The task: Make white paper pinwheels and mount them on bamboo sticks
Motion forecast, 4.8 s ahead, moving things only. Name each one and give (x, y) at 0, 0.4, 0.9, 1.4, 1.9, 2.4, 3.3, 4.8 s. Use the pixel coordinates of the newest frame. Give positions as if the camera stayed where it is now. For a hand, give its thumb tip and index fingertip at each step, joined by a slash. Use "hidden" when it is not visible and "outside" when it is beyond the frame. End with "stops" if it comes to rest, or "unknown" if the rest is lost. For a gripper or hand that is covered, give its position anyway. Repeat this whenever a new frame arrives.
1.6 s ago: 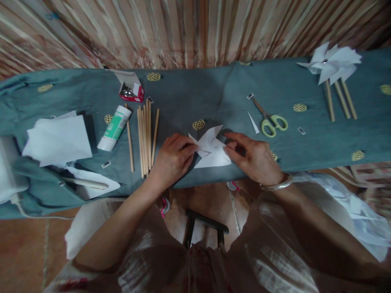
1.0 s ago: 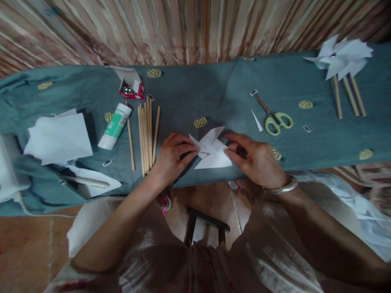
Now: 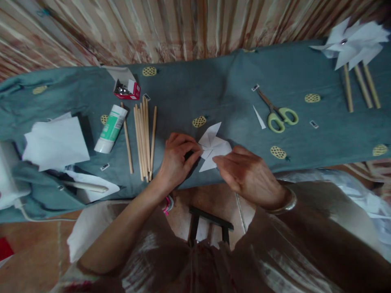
left hand: (202, 150)/(201, 153) (203, 149)/(202, 152) (204, 149)/(202, 152) (204, 148)/(202, 152) (204, 149)/(202, 151) (204, 149)/(202, 151) (209, 148)/(209, 148) (210, 149)/(209, 151)
right hand: (221, 166)/(217, 170) (220, 165)/(215, 172) (220, 166)/(216, 172) (221, 162)/(210, 158) (219, 160)/(208, 157) (217, 160)/(206, 153) (217, 162)/(209, 157) (218, 161)/(210, 154)

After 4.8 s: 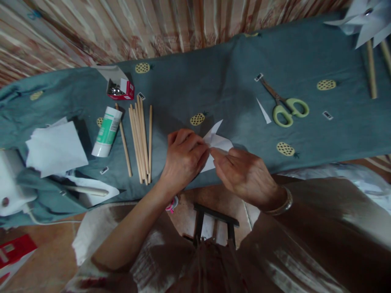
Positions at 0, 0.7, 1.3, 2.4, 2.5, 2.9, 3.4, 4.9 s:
left hand: (210, 148)/(209, 151) (210, 149)/(209, 151) (209, 150)/(208, 150) (210, 158)/(211, 152) (210, 158)/(211, 152) (212, 160)/(211, 152) stops
right hand: (219, 161)/(210, 154) (218, 161)/(210, 153) (217, 160)/(210, 155) (238, 153)/(231, 145) (242, 150)/(235, 141) (243, 160)/(231, 149) (239, 158)/(228, 148) (215, 149)/(213, 152)

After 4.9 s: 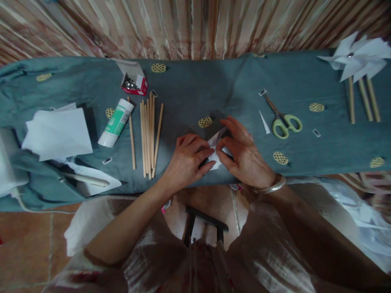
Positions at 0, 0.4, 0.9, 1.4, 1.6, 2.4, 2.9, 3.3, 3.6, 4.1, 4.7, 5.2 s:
white paper pinwheel without a stick: (215, 149) (215, 149) (215, 149) (216, 149) (216, 149) (216, 149) (218, 149) (218, 149) (217, 149) (215, 148) (209, 149) (207, 146)
left hand: (216, 161)/(213, 154) (216, 161)/(214, 153) (216, 161)/(214, 152) (216, 162)/(213, 152) (216, 161)/(213, 152) (214, 162)/(214, 154) (214, 162)/(214, 155) (214, 162)/(215, 155) (214, 162)/(215, 155) (214, 158)/(212, 151) (198, 150)/(201, 147) (190, 150)/(187, 140)
right hand: (219, 150)/(217, 154) (219, 151)/(216, 152) (220, 151)/(216, 151) (220, 150)/(217, 153) (219, 150)/(217, 154) (220, 150)/(218, 152) (221, 159)/(223, 154) (219, 160)/(221, 155) (219, 159)/(220, 154) (224, 161)/(213, 154) (218, 156)/(213, 154) (215, 148)/(213, 149)

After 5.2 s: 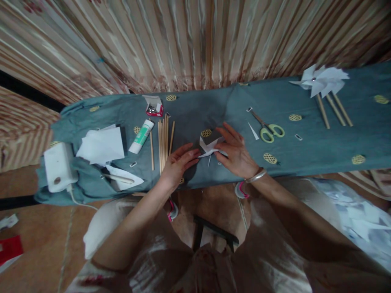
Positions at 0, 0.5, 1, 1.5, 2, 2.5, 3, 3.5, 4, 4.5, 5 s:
white paper pinwheel without a stick: (208, 150) (205, 144) (205, 145) (205, 144) (207, 145) (203, 148) (203, 149) (205, 145) (202, 138) (193, 129) (193, 129)
left hand: (196, 150)/(193, 146) (203, 153)/(205, 152) (209, 154)/(209, 151) (210, 156)/(212, 151) (192, 137)/(205, 150) (203, 146)/(207, 147) (208, 148)/(206, 149) (205, 146)/(203, 145) (204, 140)/(202, 138) (198, 131)/(193, 132) (198, 130)/(194, 131)
right hand: (215, 152)/(214, 153) (211, 147)/(209, 145) (211, 146)/(208, 145) (212, 145)/(210, 144) (214, 148)/(208, 147) (211, 159)/(200, 153) (212, 162)/(201, 152) (218, 147)/(219, 124) (202, 142)/(209, 126) (202, 138)/(206, 139) (201, 137)/(205, 139)

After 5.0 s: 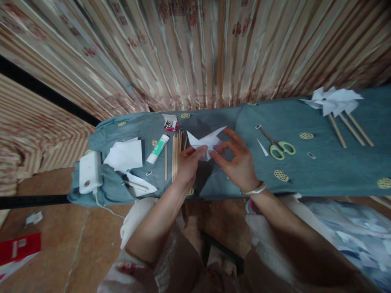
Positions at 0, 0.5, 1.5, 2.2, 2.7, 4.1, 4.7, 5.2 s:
white paper pinwheel without a stick: (206, 144) (207, 144) (208, 144) (215, 150) (216, 151) (195, 148) (139, 123) (145, 125)
left hand: (210, 146)/(207, 146) (212, 147)/(208, 148) (210, 145)/(207, 144) (217, 152)/(216, 152) (220, 155)/(217, 152) (199, 148)/(196, 149) (142, 122)/(143, 130) (146, 126)/(148, 132)
right hand: (212, 152)/(216, 154) (214, 151)/(216, 154) (214, 151)/(218, 154) (214, 153)/(220, 139) (217, 156)/(221, 143) (220, 138)/(219, 138) (166, 124)/(165, 125) (156, 112)/(157, 108)

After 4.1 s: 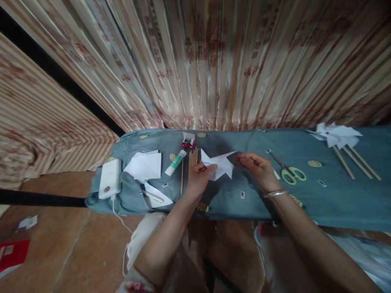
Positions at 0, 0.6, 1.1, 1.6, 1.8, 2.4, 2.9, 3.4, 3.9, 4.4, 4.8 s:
white paper pinwheel without a stick: (218, 164) (175, 139) (179, 141) (176, 140) (180, 142) (207, 150) (215, 156) (219, 158) (227, 164) stops
small metal thumbtack: hidden hidden hidden hidden hidden (235, 175) (234, 176) (251, 158) (230, 167) stops
left hand: (222, 165)/(218, 165) (179, 138)/(176, 145) (181, 142)/(179, 147) (178, 141)/(178, 144) (184, 143)/(183, 146) (209, 152)/(206, 152) (218, 157)/(215, 156) (222, 159)/(220, 161) (230, 165)/(228, 166) stops
right hand: (239, 158)/(237, 158) (186, 140)/(184, 141) (179, 130)/(179, 126) (188, 136)/(188, 138) (205, 150)/(204, 152) (236, 174)/(235, 173) (235, 178)/(233, 181) (249, 162)/(247, 163) (233, 169)/(233, 170) stops

